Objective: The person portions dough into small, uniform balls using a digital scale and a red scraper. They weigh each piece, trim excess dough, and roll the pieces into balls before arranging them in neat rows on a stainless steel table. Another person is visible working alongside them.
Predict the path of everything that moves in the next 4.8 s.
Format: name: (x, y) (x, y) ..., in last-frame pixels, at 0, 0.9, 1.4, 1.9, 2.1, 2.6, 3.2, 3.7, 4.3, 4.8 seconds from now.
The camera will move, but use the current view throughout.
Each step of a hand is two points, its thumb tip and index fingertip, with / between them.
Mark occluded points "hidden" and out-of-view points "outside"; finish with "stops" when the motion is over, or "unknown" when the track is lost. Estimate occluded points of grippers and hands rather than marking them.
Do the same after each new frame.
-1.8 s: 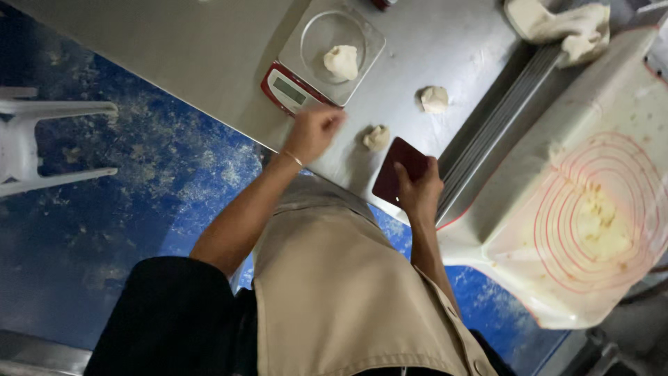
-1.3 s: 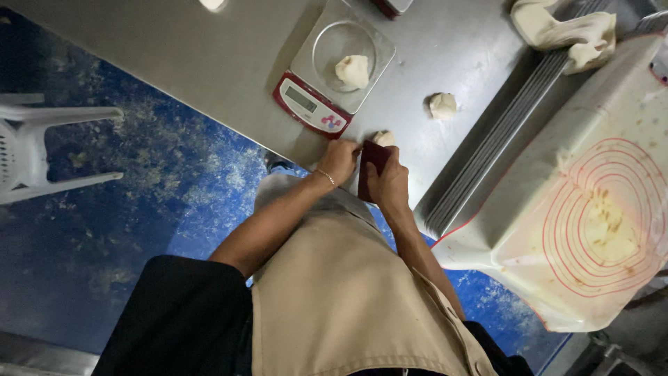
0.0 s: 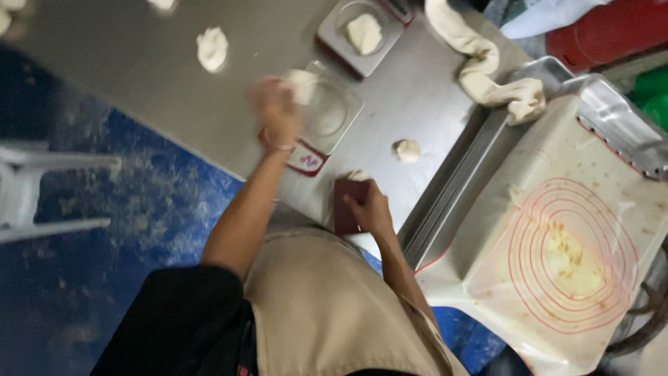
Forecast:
red dough scraper: (350, 205) (357, 206) (357, 164) (347, 166) (379, 172) (396, 189) (389, 178) (335, 172) (353, 191) (353, 191)
dough piece: (300, 86) (194, 12) stops
dough piece: (407, 150) (299, 73) (320, 60) (320, 60) (318, 75) outside outside stops
dough piece: (357, 175) (357, 175) (328, 143) (348, 141) (350, 159) (350, 159) (300, 99) outside stops
left hand: (292, 92)/(274, 81) (301, 118)/(305, 94) (332, 155)/(335, 149) (336, 152)/(335, 152) (331, 119)/(333, 94) (206, 13)/outside (319, 115)/(330, 101) (204, 38)/(179, 10) (255, 71)/(261, 57) outside
right hand: (346, 197)/(361, 183) (353, 203)/(367, 192) (351, 156)/(364, 147) (342, 158)/(357, 146) (373, 164)/(391, 157) (395, 172)/(415, 171) (388, 167)/(408, 164) (339, 169)/(369, 159) (249, 80)/(275, 68) outside

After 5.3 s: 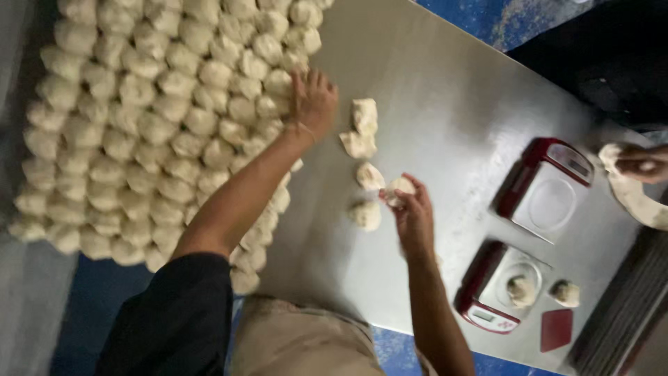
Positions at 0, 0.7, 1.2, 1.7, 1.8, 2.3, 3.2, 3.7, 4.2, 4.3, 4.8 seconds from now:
dough piece: (452, 270) (452, 270) (452, 270) (452, 270) (452, 270) (452, 270) (452, 270) (452, 270) (452, 270) (452, 270) (412, 259)
dough piece: (444, 232) (444, 232) (444, 232) (444, 232) (444, 232) (444, 232) (444, 232) (444, 232) (444, 232) (444, 232) (395, 245)
dough piece: (365, 214) (365, 214) (365, 214) (365, 214) (365, 214) (365, 214) (389, 235) (353, 22) hidden hidden hidden
dough piece: (369, 176) (369, 176) (369, 176) (369, 176) (369, 176) (369, 194) (340, 14) hidden hidden hidden hidden
dough piece: (357, 144) (357, 144) (395, 121) (455, 85) (465, 63) (320, 42) hidden hidden hidden hidden hidden
dough piece: (364, 115) (357, 139) (335, 106) hidden hidden hidden hidden hidden hidden hidden hidden
left hand: (331, 101)/(330, 89) (331, 106)/(330, 85) (331, 112)/(334, 98) (338, 94)/(341, 76) (338, 92)/(345, 68) (348, 66)/(349, 43) (369, 48)/(371, 34) (336, 38)/(337, 9) (352, 62)/(341, 19) (339, 123)/(336, 89) (389, 261)/(415, 233)
right hand: (405, 186)/(405, 170) (351, 140)/(353, 118) (348, 121)/(366, 90) (427, 87)/(431, 74) (413, 58)/(434, 40) (366, 189)/(366, 172) (389, 221)/(395, 205) (427, 36)/(421, 28) (357, 255)/(361, 243) (315, 273)/(322, 256) (436, 316)/(461, 300)

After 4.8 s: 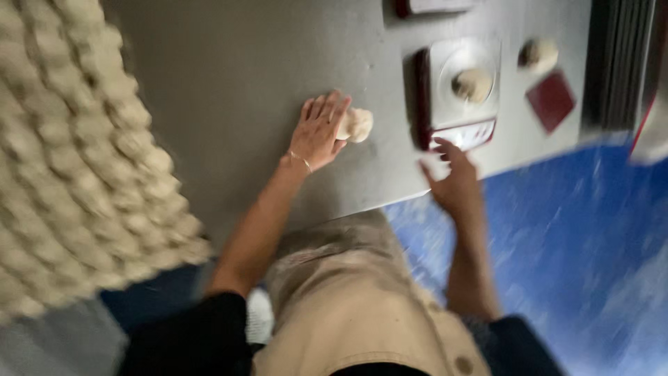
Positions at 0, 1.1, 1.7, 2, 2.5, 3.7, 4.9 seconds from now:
red dough scraper: (550, 100) (550, 100) (550, 100) (550, 100) (550, 100) (575, 167) (578, 203)
dough piece: (357, 125) (276, 237) (275, 236) (271, 241) (265, 237) hidden hidden
dough piece: (339, 123) (330, 207) (251, 267) (247, 267) hidden hidden hidden
dough piece: (473, 85) (473, 85) (473, 85) (473, 85) (473, 85) (473, 85) (539, 144)
dough piece: (539, 55) (539, 55) (539, 55) (539, 55) (539, 55) (570, 113) (538, 151)
dough piece: hidden (270, 25) (270, 25) outside (263, 220) hidden hidden
left hand: (343, 142)/(347, 97) (293, 223)/(265, 218) (296, 228)/(282, 220) (299, 235)/(274, 227) (280, 236)/(251, 226) (547, 124)/(556, 115) (518, 157)/(511, 139)
right hand: (410, 166)/(428, 136) (330, 218)/(324, 178) (286, 63)/(274, 10) outside (297, 242)/(289, 229) (540, 167)/(562, 159) (538, 195)/(550, 177)

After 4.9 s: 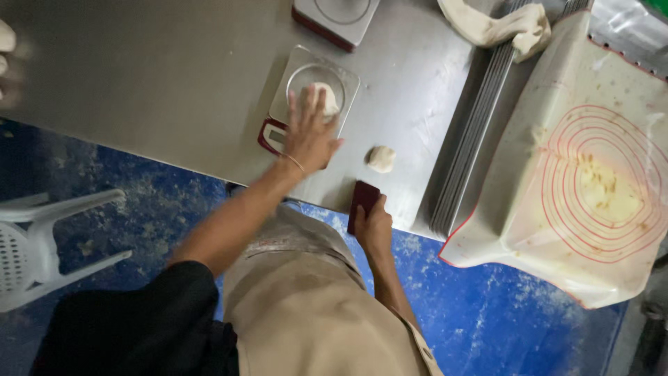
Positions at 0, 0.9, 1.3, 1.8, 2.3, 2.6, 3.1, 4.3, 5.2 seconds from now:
red dough scraper: (363, 206) (383, 158) (369, 167) (359, 178) (403, 178) (402, 174) (422, 173) (407, 216) (375, 210)
dough piece: (325, 99) (332, 80) (332, 80) (330, 96) (331, 84) stops
dough piece: (381, 159) (380, 144) (380, 139) (380, 160) (387, 153) (376, 163) (376, 156) (366, 169) (360, 187)
left hand: (340, 137)/(340, 113) (371, 141)/(374, 136) (363, 141)/(365, 140) (334, 104)/(338, 92) (380, 159)/(391, 148) (371, 168)/(384, 149) (359, 149)/(364, 138) (250, 72)/(242, 56) (353, 185)/(362, 172)
right hand: (362, 203)/(382, 192) (383, 156)/(403, 146) (366, 170)/(388, 159) (357, 175)/(379, 159) (404, 176)/(434, 173) (401, 174)/(430, 172) (417, 172)/(440, 171) (404, 215)/(427, 207) (379, 207)/(395, 200)

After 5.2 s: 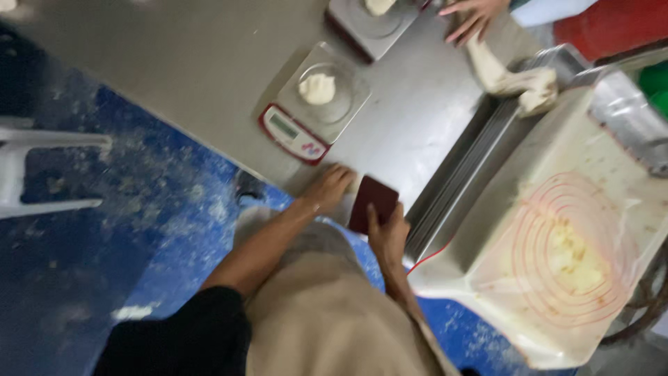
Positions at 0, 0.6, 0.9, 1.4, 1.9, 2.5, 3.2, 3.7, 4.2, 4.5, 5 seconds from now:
red dough scraper: (373, 206) (371, 180) (369, 173) (372, 169) (348, 185) stops
dough piece: (346, 75) (346, 75) (346, 75) (346, 75) (346, 75) (346, 75) (184, 22) outside outside outside hidden
dough piece: (354, 184) (354, 173) (348, 169) (332, 180) stops
dough piece: (317, 89) (317, 89) (317, 89) (319, 67) (276, 84) outside outside hidden hidden hidden hidden
left hand: (346, 181)/(357, 170) (347, 176)/(346, 174) (333, 177)/(328, 181) (321, 90)/(322, 62) (257, 55)/(294, 56) (107, 18)/outside outside (101, 1)/outside (88, 10)/(90, 5) outside outside
right hand: (372, 205)/(388, 200) (372, 180)/(389, 175) (371, 173)/(388, 169) (377, 168)/(392, 162) (372, 116)/(404, 104) (144, 41)/(150, 1) (135, 2)/outside (129, 5)/outside outside outside outside

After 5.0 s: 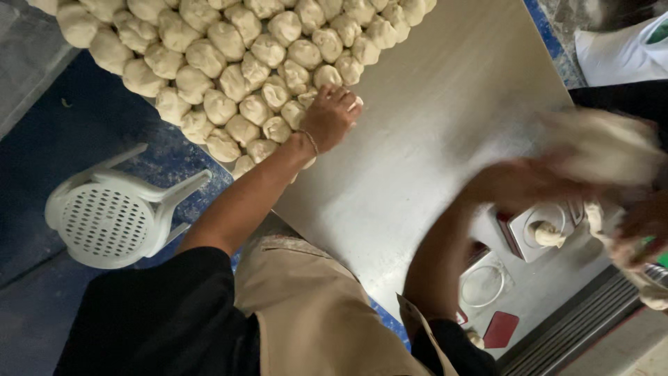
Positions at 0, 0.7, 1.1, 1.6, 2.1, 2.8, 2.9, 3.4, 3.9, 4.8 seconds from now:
red dough scraper: (501, 329) (501, 329) (501, 329) (466, 305) (469, 312) (467, 326) (469, 326) (483, 330) (484, 298) (475, 311)
dough piece: (475, 338) (536, 354) (552, 368) (518, 319) stops
dough piece: (595, 146) (432, 141) (420, 159) hidden hidden hidden hidden hidden hidden hidden
dough piece: hidden hidden hidden hidden hidden hidden (478, 270) (476, 262) (473, 270) (466, 285)
left hand: (356, 120)/(359, 104) (412, 160)/(416, 126) (431, 279)/(438, 265) (386, 308)/(384, 299) (403, 318)/(395, 312) (409, 311)/(398, 311) (413, 312)/(403, 308) (470, 257)/(477, 248) (468, 288)/(469, 285) (447, 290)/(452, 286)
right hand: (421, 101)/(443, 79) (475, 324)/(502, 330) (506, 331)/(524, 331) (455, 294)/(488, 291) (461, 307)/(486, 310) (462, 320)/(477, 317) (463, 321)/(478, 318) (478, 324)/(495, 323) (477, 298)/(492, 294) (471, 307)/(489, 304)

